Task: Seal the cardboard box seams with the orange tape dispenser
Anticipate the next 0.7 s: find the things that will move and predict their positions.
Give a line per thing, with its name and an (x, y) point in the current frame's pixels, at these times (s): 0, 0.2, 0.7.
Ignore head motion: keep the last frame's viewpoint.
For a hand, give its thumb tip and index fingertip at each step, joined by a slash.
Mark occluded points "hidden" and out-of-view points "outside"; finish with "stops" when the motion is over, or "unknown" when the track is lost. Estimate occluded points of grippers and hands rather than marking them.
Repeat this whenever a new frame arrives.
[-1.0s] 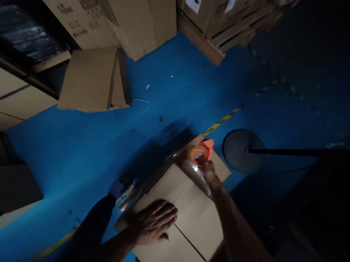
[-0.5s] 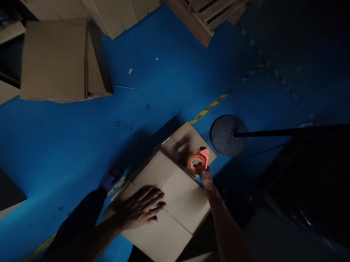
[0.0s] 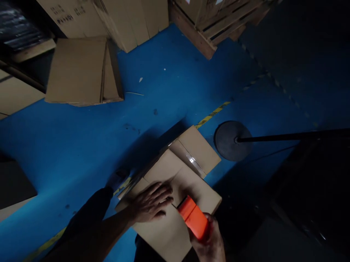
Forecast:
orange tape dispenser: (193, 218) (185, 221) (184, 228)
left hand: (166, 216)/(172, 201) (164, 214)/(171, 201) (179, 209)/(176, 217)
right hand: (189, 227)/(198, 216) (188, 232)/(193, 218) (188, 237)/(192, 224)

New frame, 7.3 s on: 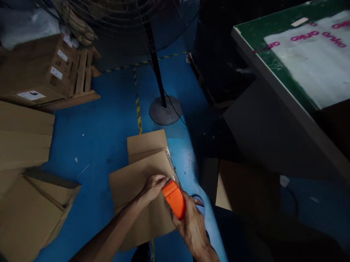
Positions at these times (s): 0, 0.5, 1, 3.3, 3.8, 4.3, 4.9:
orange tape dispenser: (174, 199) (182, 202) (182, 199) (203, 199) (203, 203) (189, 180) (192, 182)
right hand: (177, 209)/(179, 191) (182, 215)/(192, 193) (178, 211)/(185, 190) (206, 195)/(207, 192) (206, 198)/(205, 194) (187, 190)/(192, 177) (196, 176)/(197, 175)

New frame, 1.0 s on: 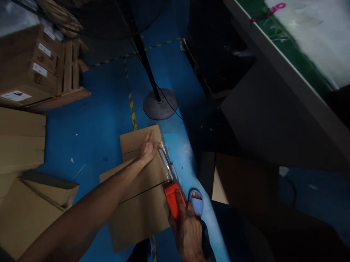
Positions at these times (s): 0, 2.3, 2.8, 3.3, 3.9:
orange tape dispenser: (174, 199) (198, 197) (198, 201) (182, 179) (187, 180)
left hand: (161, 142)/(157, 136) (164, 145)/(164, 138) (165, 144)/(166, 142) stops
right hand: (170, 212)/(178, 190) (201, 194)/(202, 189) (201, 196)/(200, 191) (179, 190)/(185, 175) (190, 174)/(192, 172)

